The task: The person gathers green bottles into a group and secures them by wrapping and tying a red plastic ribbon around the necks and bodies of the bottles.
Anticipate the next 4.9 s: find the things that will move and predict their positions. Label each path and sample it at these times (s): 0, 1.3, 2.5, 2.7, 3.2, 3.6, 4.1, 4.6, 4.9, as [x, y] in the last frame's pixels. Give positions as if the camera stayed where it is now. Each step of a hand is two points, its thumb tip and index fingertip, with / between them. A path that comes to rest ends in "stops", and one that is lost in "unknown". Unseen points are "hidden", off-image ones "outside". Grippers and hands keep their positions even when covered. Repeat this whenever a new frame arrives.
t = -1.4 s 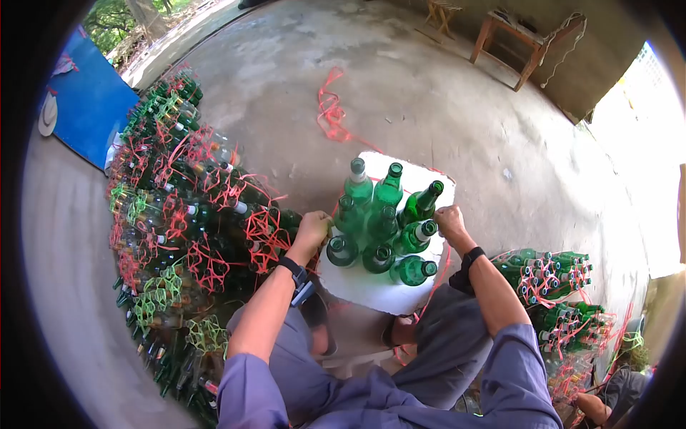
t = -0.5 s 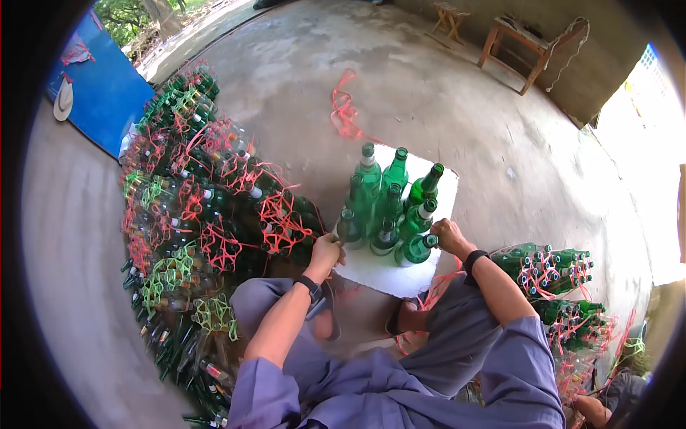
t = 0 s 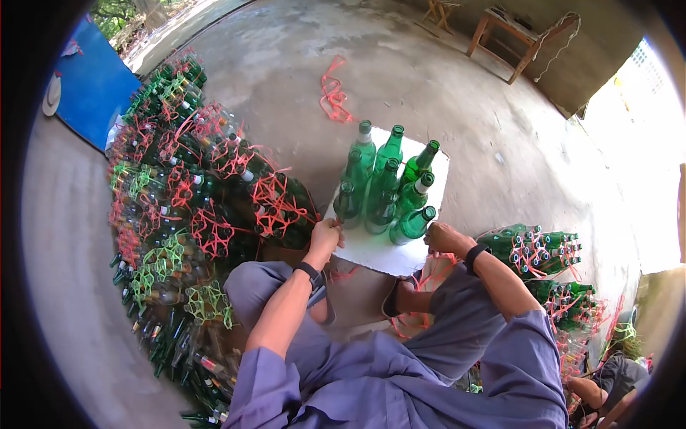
red plastic ribbon: [429, 253] [407, 272] [375, 252] [376, 254] [370, 250] [361, 247] [357, 242] [344, 237] [344, 235]
left hand: [339, 227]/[342, 228] [343, 233]/[347, 235] [360, 244]/[361, 249] [361, 246]/[363, 249] [363, 245]/[364, 249] [353, 239]/[351, 244] [347, 232]/[347, 235] [343, 229]/[343, 232] [344, 234]/[347, 237]
right hand: [427, 246]/[432, 251] [403, 270]/[404, 271] [357, 275]/[355, 271] [349, 281]/[347, 276] [348, 274]/[345, 273] [361, 251]/[353, 255] [349, 257]/[344, 264] [352, 236]/[346, 240] [358, 232]/[354, 233]

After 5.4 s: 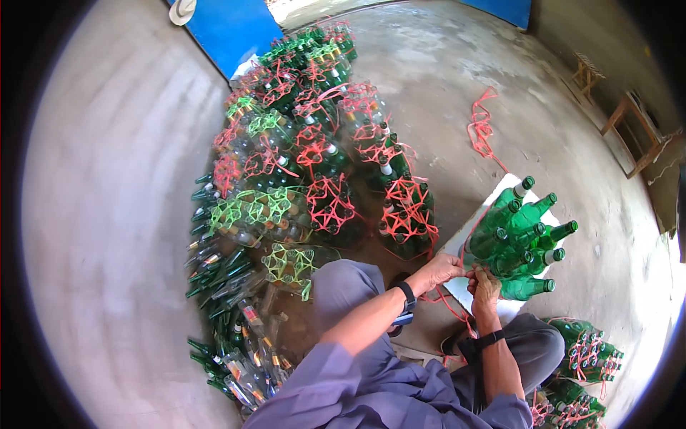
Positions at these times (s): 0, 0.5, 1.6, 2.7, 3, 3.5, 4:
left hand: [468, 272]/[465, 275] [463, 273]/[460, 277] [460, 265]/[460, 263] [460, 232]/[461, 233] [453, 235]/[454, 231] [461, 238]/[464, 234] [458, 252]/[454, 255]
right hand: [479, 267]/[473, 267] [473, 276]/[471, 268] [456, 282]/[451, 288] [470, 294]/[473, 300] [477, 296]/[477, 302] [473, 298]/[473, 305] [471, 302]/[471, 307]

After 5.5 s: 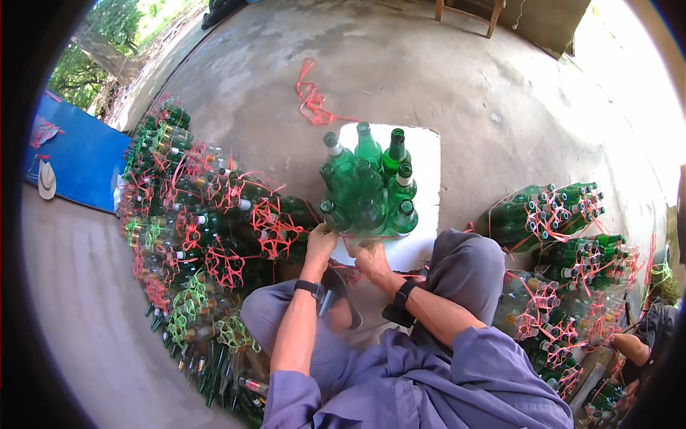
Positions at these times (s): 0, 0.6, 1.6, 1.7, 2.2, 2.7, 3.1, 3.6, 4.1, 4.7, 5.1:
red plastic ribbon: [345, 238] [341, 242] [347, 246] [345, 245] [324, 251] [338, 247] [341, 244] stops
left hand: [337, 232]/[338, 231] [330, 228]/[324, 224] [336, 242]/[339, 246] [337, 244]/[340, 246] [327, 245]/[335, 247] [334, 243]/[341, 245] [332, 243]/[339, 246] [336, 243]/[338, 247] [336, 243]/[337, 242] [339, 246]/[341, 242] [340, 244]/[343, 240]
right hand: [351, 248]/[352, 255] [351, 246]/[360, 247] [347, 256]/[357, 263] [347, 255]/[357, 263] [314, 236]/[320, 243] [342, 250]/[342, 250] [345, 243]/[343, 240] stops

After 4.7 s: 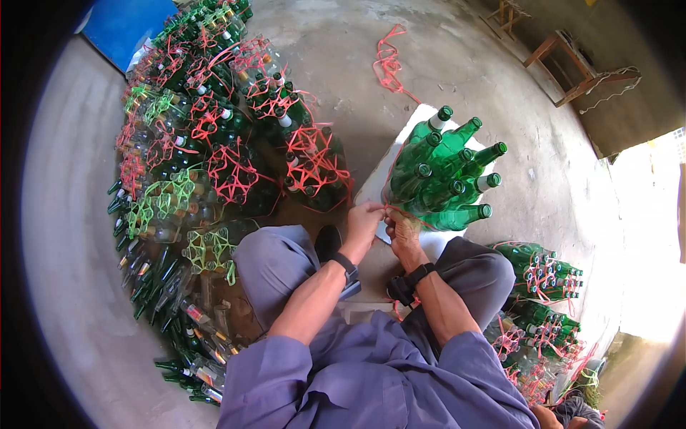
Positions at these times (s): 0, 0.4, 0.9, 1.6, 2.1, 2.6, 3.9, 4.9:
red plastic ribbon: [387, 208] [387, 208] [389, 208] [388, 206] [388, 205] [389, 207] [378, 209] [378, 225]
left hand: [384, 211]/[385, 209] [382, 210]/[384, 207] [384, 207]/[385, 208] [387, 202]/[388, 206] [387, 201]/[389, 207] [384, 207]/[386, 208] [370, 203]/[368, 198] [371, 238]/[382, 253]
right hand: [388, 211]/[392, 207] [387, 211]/[389, 208] [387, 209]/[386, 207] [391, 210]/[389, 210] [390, 207]/[385, 210] [391, 212]/[392, 217] [375, 218]/[372, 222] [382, 184]/[379, 192]

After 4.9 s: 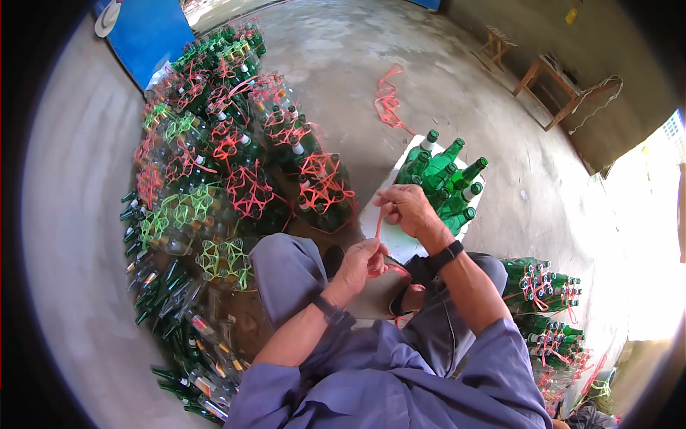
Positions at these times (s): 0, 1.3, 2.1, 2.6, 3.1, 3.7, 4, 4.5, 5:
red plastic ribbon: [379, 225] [395, 184] [402, 198] [396, 201] [404, 189] [422, 201] [428, 200] [400, 216] [440, 198]
left hand: [373, 238]/[384, 252] [391, 197]/[392, 207] [394, 212]/[394, 219] [380, 211]/[382, 221] [393, 159]/[396, 169] [444, 214]/[444, 227] [434, 240]/[435, 238] [336, 210]/[336, 208] [414, 169]/[411, 171]
right hand: [382, 190]/[380, 198] [406, 165]/[407, 173] [413, 184]/[416, 171] [414, 193]/[418, 178] [415, 191]/[423, 186] [417, 194]/[426, 179] [425, 190]/[433, 171] [440, 222]/[442, 220] [459, 233]/[459, 237]

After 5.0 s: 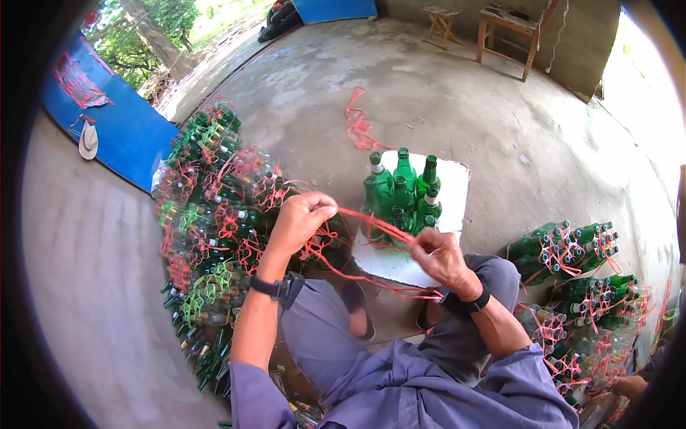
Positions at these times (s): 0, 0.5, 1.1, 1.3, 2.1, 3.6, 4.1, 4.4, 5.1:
red plastic ribbon: [375, 223] [396, 200] [389, 191] [393, 162] [396, 231] [367, 223] [369, 223] [369, 225] [362, 224]
left hand: [334, 209]/[335, 211] [354, 190]/[354, 191] [326, 173]/[324, 178] [332, 145]/[332, 151] [369, 157]/[368, 161] [358, 227]/[363, 235] [365, 227]/[371, 233] [366, 231]/[368, 239] [363, 233]/[372, 237]
right hand: [411, 247]/[416, 250] [445, 216]/[438, 228] [452, 209]/[441, 226] [452, 206]/[443, 223] [447, 209]/[440, 216] [372, 234]/[375, 213] [373, 236]/[374, 213] [370, 237]/[373, 214] [355, 197]/[368, 189]

